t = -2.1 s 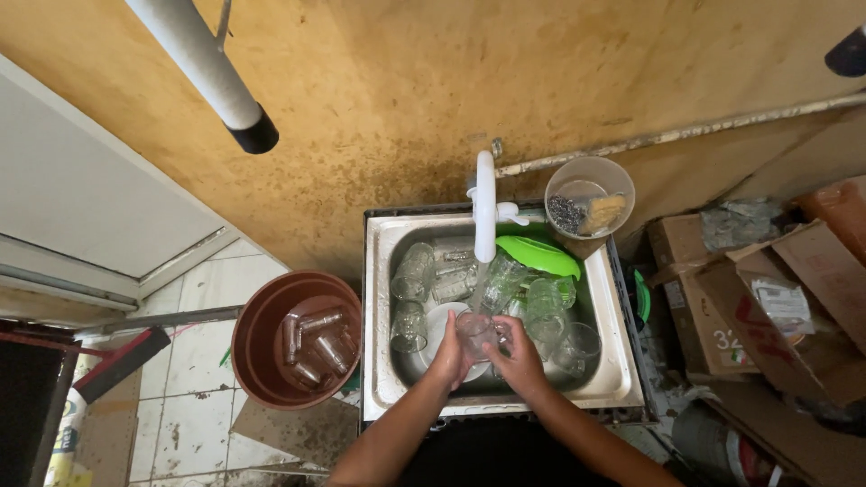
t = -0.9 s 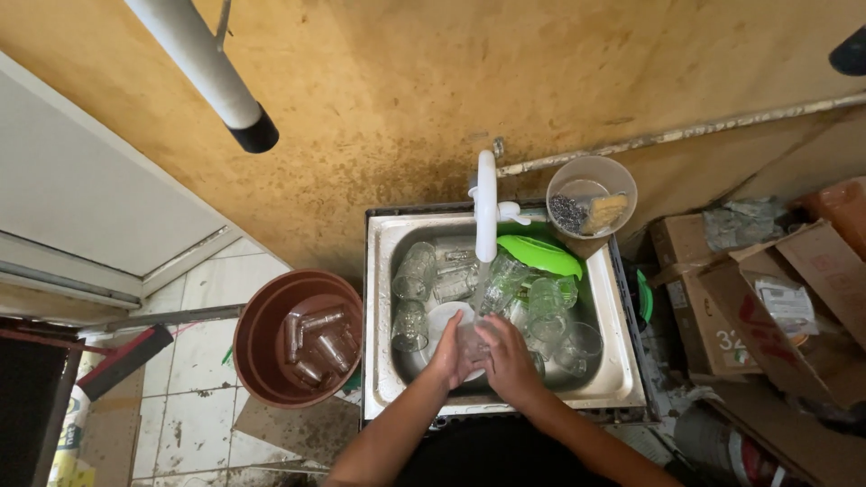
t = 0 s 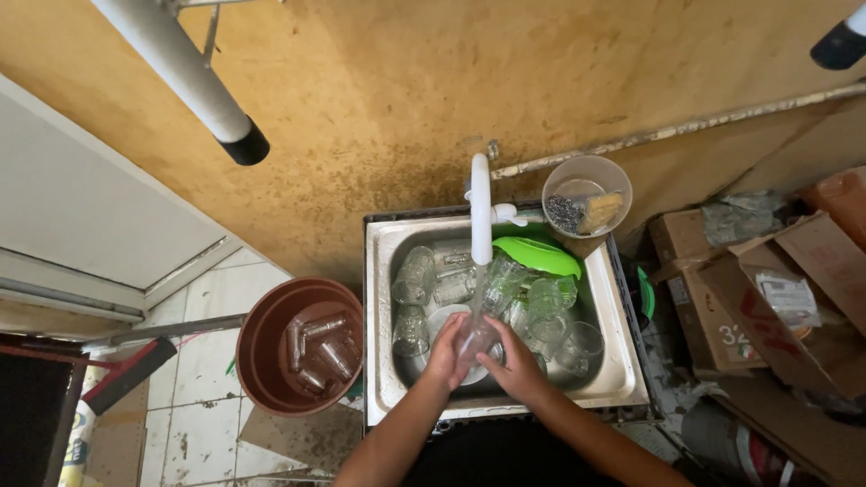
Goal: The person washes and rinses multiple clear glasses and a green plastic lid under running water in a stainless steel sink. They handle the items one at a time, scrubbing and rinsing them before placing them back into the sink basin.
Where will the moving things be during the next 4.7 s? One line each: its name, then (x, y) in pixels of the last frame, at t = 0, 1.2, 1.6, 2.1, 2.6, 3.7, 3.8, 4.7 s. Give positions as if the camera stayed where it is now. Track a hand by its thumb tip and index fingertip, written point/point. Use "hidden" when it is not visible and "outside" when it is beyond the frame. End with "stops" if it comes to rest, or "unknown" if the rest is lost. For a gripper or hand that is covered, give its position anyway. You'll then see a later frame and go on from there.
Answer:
left hand: (464, 315)/(475, 319) (462, 312)/(485, 323) (456, 316)/(474, 313) (458, 313)/(473, 310) (460, 316)/(475, 316) (467, 320)/(484, 328) (477, 324)/(481, 324) (482, 332)/(485, 315)
right hand: (478, 356)/(484, 318) (473, 362)/(484, 320) (470, 358)/(489, 307) (481, 363)/(484, 321) (489, 348)/(497, 307) (480, 351)/(491, 310) (479, 350)/(491, 311) (488, 359)/(500, 330)

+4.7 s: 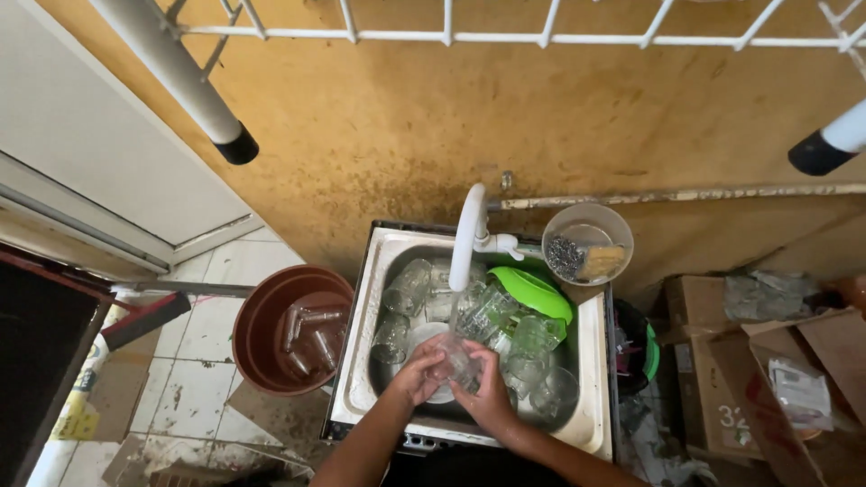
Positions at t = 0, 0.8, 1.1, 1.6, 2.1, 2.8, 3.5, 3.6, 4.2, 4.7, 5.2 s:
left hand: (450, 355)/(459, 339) (462, 370)/(463, 336) (462, 379)/(453, 345) (465, 382)/(462, 349) (464, 385)/(463, 349) (465, 382)/(461, 346) (438, 347)/(457, 348) (441, 351)/(459, 350) (444, 352)/(457, 354) (458, 357)/(459, 339) (444, 344)/(459, 337)
right hand: (452, 383)/(469, 357) (446, 377)/(468, 340) (451, 378)/(465, 345) (449, 379)/(464, 346) (446, 382)/(465, 348) (449, 380)/(468, 345) (447, 382)/(466, 346) (447, 382)/(466, 344) (450, 385)/(469, 347) (441, 373)/(461, 340) (443, 378)/(458, 343)

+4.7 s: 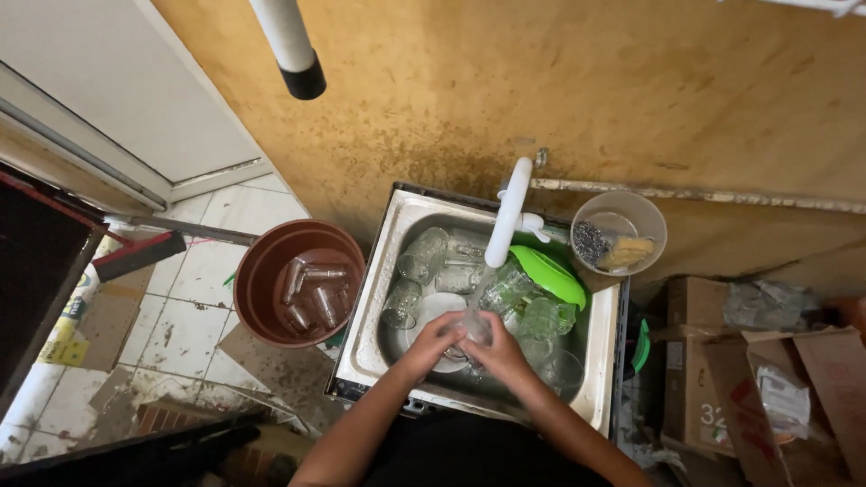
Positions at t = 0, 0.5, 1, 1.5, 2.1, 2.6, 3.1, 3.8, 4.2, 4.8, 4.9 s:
left hand: (472, 330)/(473, 312) (456, 315)/(470, 310) (455, 315)/(469, 319) (457, 311)/(481, 323) (471, 327)/(475, 325) (455, 310)/(481, 325) (449, 314)/(475, 333) (448, 310)/(467, 336) (447, 311)/(467, 329) (454, 320)/(459, 328) (455, 318)/(463, 328)

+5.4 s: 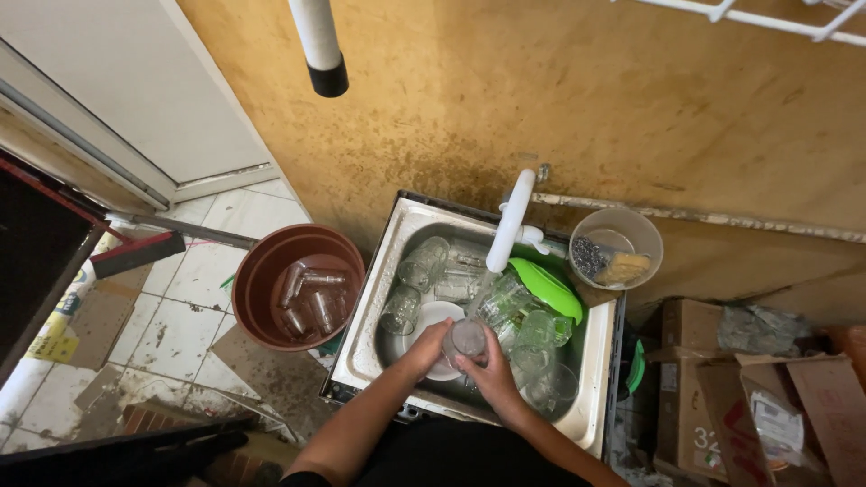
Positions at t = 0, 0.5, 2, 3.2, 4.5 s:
right hand: (456, 358)/(474, 321) (461, 355)/(483, 316) (475, 346)/(477, 328) (470, 351)/(489, 324) (451, 362)/(468, 330)

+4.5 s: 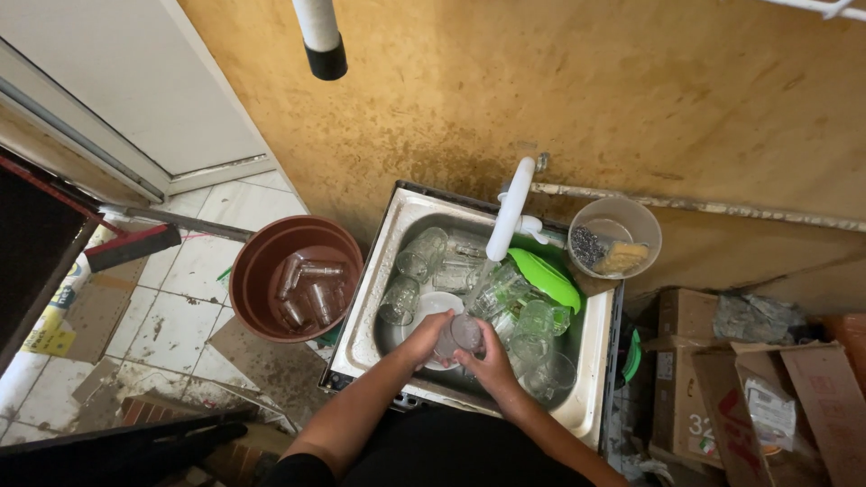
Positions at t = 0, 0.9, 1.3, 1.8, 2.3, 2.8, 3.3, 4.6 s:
left hand: (457, 309)/(462, 321) (457, 308)/(466, 316) (457, 308)/(466, 315) (455, 304)/(462, 313) (453, 302)/(454, 317) (459, 302)/(457, 312) (458, 303)/(456, 308) (469, 326)/(473, 322)
right hand: (452, 351)/(469, 319) (452, 351)/(470, 316) (457, 344)/(471, 316) (460, 342)/(475, 312) (480, 335)/(475, 311) (475, 336)/(478, 309) (479, 334)/(482, 311) (486, 331)/(475, 315)

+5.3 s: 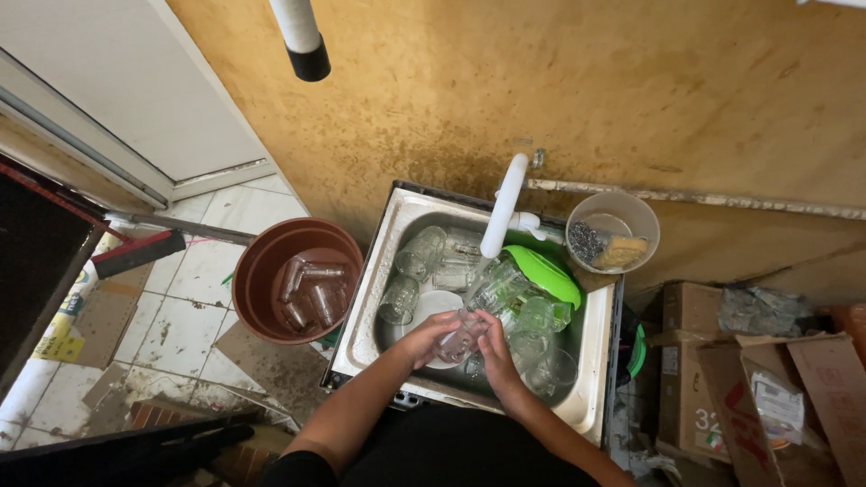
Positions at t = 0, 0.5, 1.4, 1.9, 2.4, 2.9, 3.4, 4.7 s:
right hand: (481, 335)/(477, 311) (476, 336)/(481, 309) (463, 337)/(464, 322) (464, 338)/(466, 321) (466, 338)/(480, 307) (479, 334)/(481, 309) (461, 344)/(483, 319) (457, 344)/(477, 314)

